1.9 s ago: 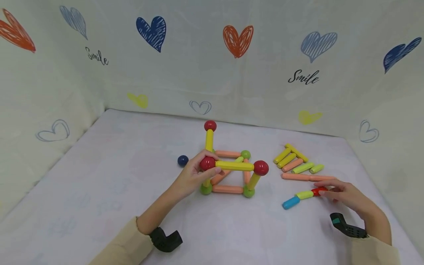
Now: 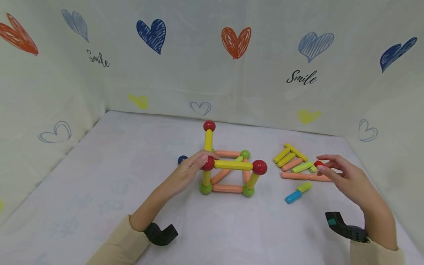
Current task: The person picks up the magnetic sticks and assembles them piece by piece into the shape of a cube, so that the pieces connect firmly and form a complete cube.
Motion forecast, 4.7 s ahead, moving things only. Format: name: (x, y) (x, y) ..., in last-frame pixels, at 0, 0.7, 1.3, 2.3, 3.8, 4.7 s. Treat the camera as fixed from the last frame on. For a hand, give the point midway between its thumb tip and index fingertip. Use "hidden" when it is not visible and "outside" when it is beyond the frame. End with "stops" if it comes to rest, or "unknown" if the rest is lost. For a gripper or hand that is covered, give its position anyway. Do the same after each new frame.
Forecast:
short red magnetic stick: (320, 166) (251, 181) (223, 176) (183, 197) (220, 173) (220, 173)
right hand: (319, 164) (249, 188) (222, 184) (184, 203) (244, 197) (282, 169)

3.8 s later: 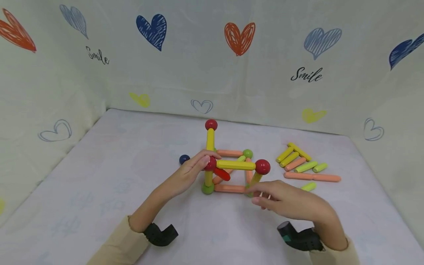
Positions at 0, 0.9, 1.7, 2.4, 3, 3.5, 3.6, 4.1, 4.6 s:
long yellow magnetic stick: (290, 159) (290, 165) (299, 149) (246, 180) (233, 183) stops
right hand: (247, 199) (285, 169) (298, 146) (242, 184) (231, 190) (230, 186) (230, 185) stops

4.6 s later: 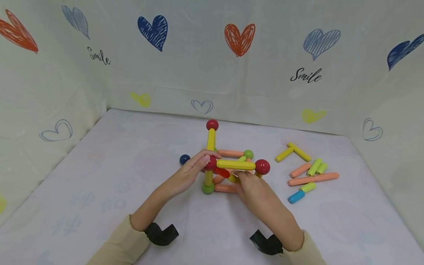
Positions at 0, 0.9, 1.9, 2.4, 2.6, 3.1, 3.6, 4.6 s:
magnetic stick cube frame: (231, 165) (231, 166) (223, 161) (223, 160) (223, 160) (223, 160) (228, 159) (229, 155)
short red magnetic stick: (222, 173) (222, 172) (208, 161) (208, 160) (208, 160) (207, 158) (207, 147) hidden
long yellow magnetic stick: (233, 179) (238, 183) (222, 180) (221, 180) (221, 180) (219, 179) (210, 164) hidden
left hand: (214, 160) (206, 185) (199, 168) (203, 183) (211, 188) (217, 191) (209, 178) (204, 168)
right hand: (230, 181) (250, 191) (225, 187) (247, 181) (251, 173) (251, 173) (248, 188) (244, 187)

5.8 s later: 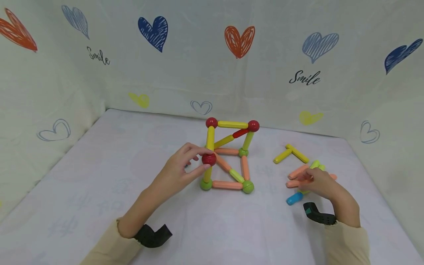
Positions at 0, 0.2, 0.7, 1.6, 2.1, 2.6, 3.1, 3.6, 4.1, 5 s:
long salmon magnetic stick: (296, 183) (297, 184) (296, 180) (265, 161) (240, 162) (235, 162) stops
dark blue magnetic ball: (183, 160) (183, 160) (183, 160) (183, 160) (183, 160) (183, 160) (183, 160) (183, 160) (183, 160) (192, 177)
left hand: (208, 163) (208, 163) (208, 162) (208, 162) (207, 162) (208, 162) (207, 162) (183, 148) (180, 160) (191, 181)
right hand: (295, 185) (297, 186) (299, 185) (266, 167) (243, 168) stops

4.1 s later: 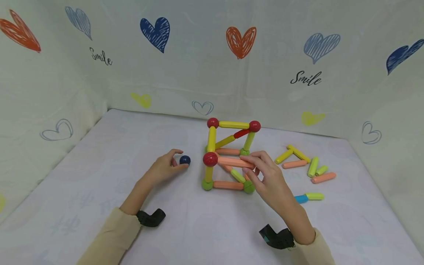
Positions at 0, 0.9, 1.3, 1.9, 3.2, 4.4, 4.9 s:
dark blue magnetic ball: (185, 160) (194, 177) (213, 203) (226, 199) (242, 208) stops
left hand: (182, 160) (192, 181) (212, 207) (227, 202) (218, 162) (222, 162) (224, 162)
right hand: (241, 166) (241, 167) (240, 167) (241, 166) (241, 167) (245, 187) (239, 212)

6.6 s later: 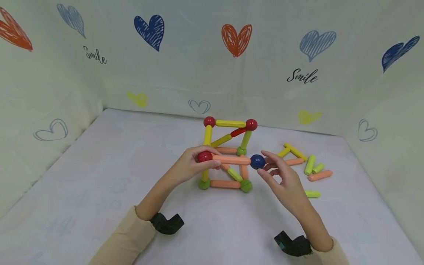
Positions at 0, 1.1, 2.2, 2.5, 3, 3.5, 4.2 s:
long yellow magnetic stick: (283, 152) (278, 156) (253, 174) (250, 175) stops
right hand: (260, 163) (278, 158) (256, 169) (251, 172) (249, 174) (252, 176) (305, 168)

